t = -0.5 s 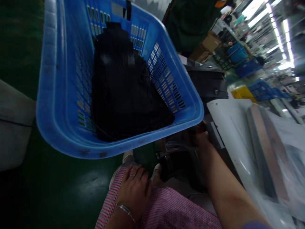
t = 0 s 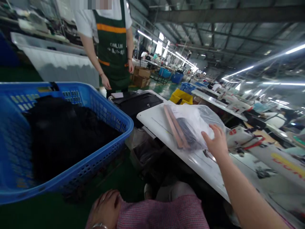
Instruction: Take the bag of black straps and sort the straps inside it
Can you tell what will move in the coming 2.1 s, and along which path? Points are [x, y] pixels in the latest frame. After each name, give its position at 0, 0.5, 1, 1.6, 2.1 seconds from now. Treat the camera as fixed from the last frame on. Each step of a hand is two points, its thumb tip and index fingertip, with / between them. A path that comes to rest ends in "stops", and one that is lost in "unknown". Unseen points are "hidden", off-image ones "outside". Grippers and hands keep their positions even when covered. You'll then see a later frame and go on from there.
clear plastic bag of black straps: [188, 132] [188, 132] [188, 132] [188, 132] [171, 130]
white translucent bag with tan pieces: [193, 127] [182, 135] [180, 133] [183, 134] [186, 134]
left hand: [119, 197]/[120, 194] [192, 186]/[186, 169] [205, 150]/[197, 147] [194, 122]/[191, 125] [199, 117]/[194, 118]
right hand: [203, 133]/[210, 125] [194, 177]/[189, 167] [220, 164]/[212, 153] [215, 163]/[209, 163] [200, 136]/[194, 134]

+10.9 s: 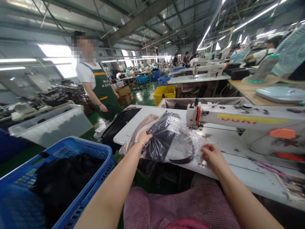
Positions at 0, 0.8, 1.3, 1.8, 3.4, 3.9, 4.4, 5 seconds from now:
clear plastic bag of black straps: [171, 139] [169, 142] [162, 146] [172, 151] [166, 151] [167, 151] [162, 144] [165, 144]
bunch of black straps: [181, 151] [181, 151] [181, 151] [181, 151] hidden [160, 163] [169, 153] [177, 143]
left hand: [152, 136]/[152, 134] [179, 138]/[181, 142] [177, 133]/[175, 136] [151, 147]/[152, 142] [137, 143]/[142, 144] [136, 143]/[139, 142] [167, 154]/[166, 155] [166, 170]/[168, 169]
right hand: [201, 146]/[204, 147] [193, 156]/[196, 156] [185, 140]/[182, 141] [162, 145]/[157, 139] unknown

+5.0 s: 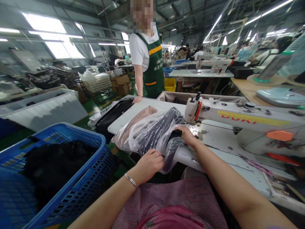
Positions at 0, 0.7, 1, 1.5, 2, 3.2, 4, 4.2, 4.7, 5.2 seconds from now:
clear plastic bag of black straps: [161, 137] [165, 139] [164, 139] [169, 138] [169, 138] [169, 138] [169, 138] [168, 138] [164, 140] [170, 140]
bunch of black straps: [174, 137] [176, 142] [180, 144] [188, 144] [192, 142] [201, 144] [205, 143] [203, 143] [193, 145] [196, 151]
left hand: [160, 163]/[162, 162] [159, 157]/[161, 158] [183, 151]/[176, 140] [187, 144]/[181, 144] [182, 138]/[182, 141] [183, 137]/[179, 137] [185, 129]/[185, 130] [184, 141]/[183, 136] [166, 144]/[167, 141] [174, 135]/[175, 138]
right hand: [176, 135]/[174, 134] [179, 140]/[176, 138] [181, 143]/[175, 136] [188, 142]/[190, 137] [188, 141]/[187, 140] [191, 137]/[194, 139] [180, 141]/[187, 135] [179, 141]/[185, 136] [174, 144]/[181, 136] unknown

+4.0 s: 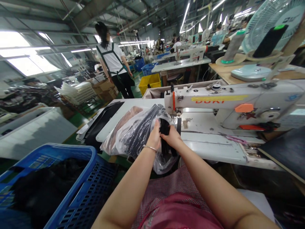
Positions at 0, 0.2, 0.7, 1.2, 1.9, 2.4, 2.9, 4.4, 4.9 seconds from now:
clear plastic bag of black straps: [150, 135] [150, 135] [147, 138] [149, 136] [150, 138] [146, 138] [148, 136] [138, 141] [137, 142]
white translucent bag with tan pieces: [121, 129] [121, 129] [121, 129] [121, 129] [121, 129] [121, 129] [121, 129] [117, 133] [118, 139]
bunch of black straps: [164, 132] [162, 133] [156, 138] [154, 143] [151, 153] [151, 153] [151, 153] hidden hidden
single black strap: [179, 126] [179, 126] [179, 126] [179, 126] [186, 139] hidden hidden hidden hidden
left hand: [160, 123]/[163, 123] [162, 134]/[161, 130] [147, 141]/[147, 138] [149, 131]/[150, 133] [154, 130]/[155, 131] [165, 139]/[163, 132] [138, 140]/[141, 136] [111, 140]/[111, 137] [110, 140]/[121, 137]

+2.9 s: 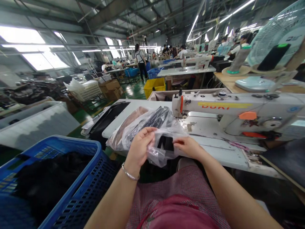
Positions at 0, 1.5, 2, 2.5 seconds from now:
clear plastic bag of black straps: [157, 134] [144, 138] [143, 139] [146, 142]
white translucent bag with tan pieces: [126, 127] [123, 130] [124, 136] [129, 128]
left hand: [154, 133]/[155, 130] [124, 134]/[123, 131] [124, 133]/[132, 132] [119, 120]/[123, 122]

